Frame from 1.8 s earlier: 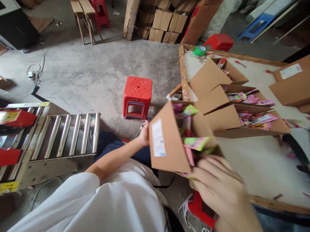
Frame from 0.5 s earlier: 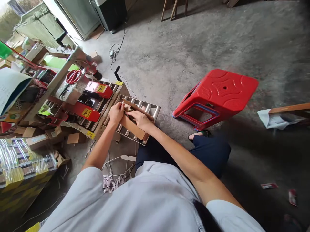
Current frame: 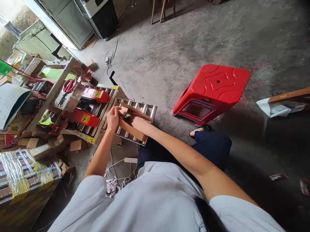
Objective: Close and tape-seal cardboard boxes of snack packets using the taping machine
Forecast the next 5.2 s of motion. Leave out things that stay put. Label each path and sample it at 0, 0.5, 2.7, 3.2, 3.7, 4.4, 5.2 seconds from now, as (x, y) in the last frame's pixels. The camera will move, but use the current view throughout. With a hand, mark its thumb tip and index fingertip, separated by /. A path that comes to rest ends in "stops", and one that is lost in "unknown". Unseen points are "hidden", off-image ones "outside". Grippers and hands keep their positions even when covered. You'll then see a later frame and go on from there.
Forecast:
cardboard box of snack packets: hidden hidden hidden (249, 144) (129, 118) stops
left hand: (118, 107)/(121, 110) (119, 110)/(119, 106) (302, 197)/outside unknown
right hand: (132, 122)/(127, 123) (133, 128)/(132, 114) unknown

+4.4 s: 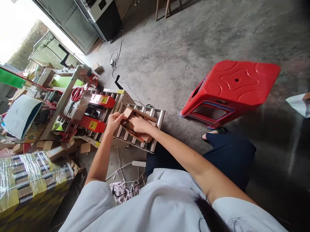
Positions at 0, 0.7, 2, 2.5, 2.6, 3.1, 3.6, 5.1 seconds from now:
cardboard box of snack packets: hidden hidden hidden outside (234, 158) (134, 125) (139, 127) hidden
left hand: (124, 114)/(125, 119) (140, 124)/(136, 112) (226, 149)/(217, 139) (268, 156)/(294, 186) (207, 125)/(222, 139) (118, 120)/(119, 117) (128, 116)/(129, 121) (144, 125)/(140, 114)
right hand: (128, 125)/(125, 122) (140, 143)/(138, 126) unknown

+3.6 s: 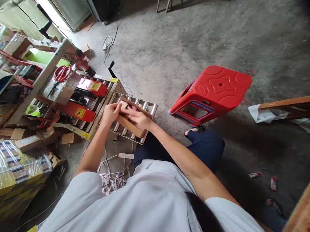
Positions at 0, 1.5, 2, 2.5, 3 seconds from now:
cardboard box of snack packets: hidden hidden hidden outside (127, 120)
left hand: (122, 105)/(121, 111) (136, 117)/(134, 105) (199, 134)/(195, 124) (249, 162)/(269, 181) (110, 109)/(116, 107)
right hand: (127, 118)/(119, 112) outside outside outside (145, 133)/(147, 136)

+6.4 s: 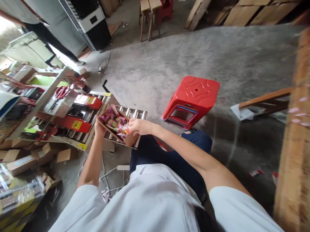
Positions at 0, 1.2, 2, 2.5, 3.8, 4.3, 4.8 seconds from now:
cardboard box of snack packets: hidden hidden hidden hidden outside outside (122, 121)
left hand: (98, 111)/(107, 113) (117, 122)/(119, 119) (108, 123)/(110, 121) (114, 127)/(117, 126) unknown
right hand: (133, 134)/(133, 135) (124, 118)/(120, 113) (121, 138)/(119, 125) (119, 140)/(120, 124) unknown

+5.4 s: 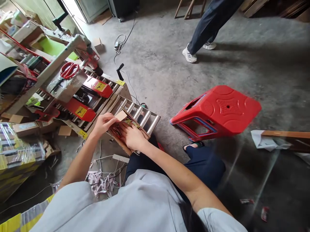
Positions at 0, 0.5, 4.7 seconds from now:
left hand: (117, 119)/(118, 122) (116, 109)/(115, 103) (140, 133)/(138, 114)
right hand: (120, 137)/(118, 129) (127, 146)/(129, 128) (131, 130)/(129, 126)

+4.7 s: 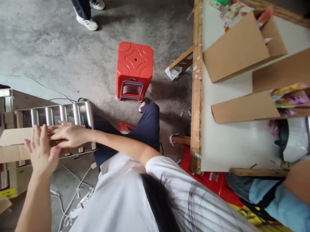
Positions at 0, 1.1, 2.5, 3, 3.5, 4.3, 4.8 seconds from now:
cardboard box of snack packets: hidden (281, 135) (122, 128) (24, 144) (9, 142) (29, 140) (25, 146)
right hand: (56, 144)/(49, 142) (210, 101)/(205, 96) (134, 134)/(128, 136) (62, 130)/(56, 134) (36, 156)/(32, 152) (35, 149)/(25, 136) (62, 129)/(50, 123)

